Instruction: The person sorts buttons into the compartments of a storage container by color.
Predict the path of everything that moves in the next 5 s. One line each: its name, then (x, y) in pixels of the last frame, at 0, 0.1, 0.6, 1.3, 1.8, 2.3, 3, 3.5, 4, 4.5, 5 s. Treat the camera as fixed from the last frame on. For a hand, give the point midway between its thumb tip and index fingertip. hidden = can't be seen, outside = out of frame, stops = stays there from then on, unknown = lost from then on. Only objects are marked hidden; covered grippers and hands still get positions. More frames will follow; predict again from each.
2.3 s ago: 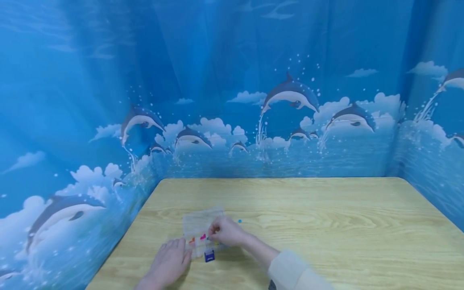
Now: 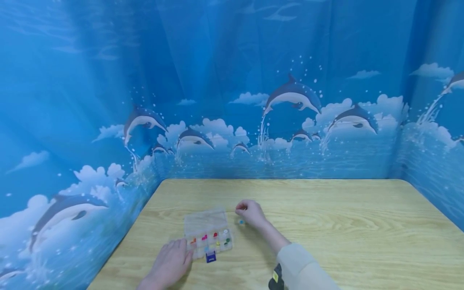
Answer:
small blue button: (241, 222) (241, 222) (241, 222) (241, 222) (241, 224) (240, 221) (239, 218) (232, 218) (225, 221) (217, 227) (209, 234)
right hand: (235, 211) (236, 211) (238, 217) (239, 222) (240, 224) (242, 222) (239, 217) (232, 217) (226, 221) (217, 226) (210, 234)

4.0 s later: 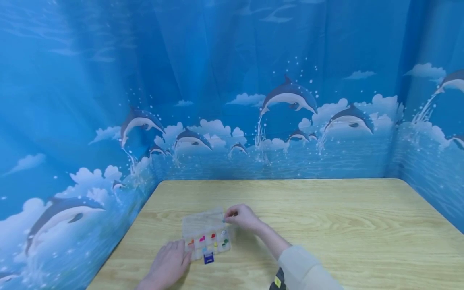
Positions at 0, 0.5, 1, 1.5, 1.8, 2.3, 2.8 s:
small blue button: (223, 222) (215, 227) (207, 235) (200, 241) (201, 244) (202, 244) hidden
right hand: (224, 221) (215, 227) (208, 235) (202, 240) (200, 243) (201, 247) unknown

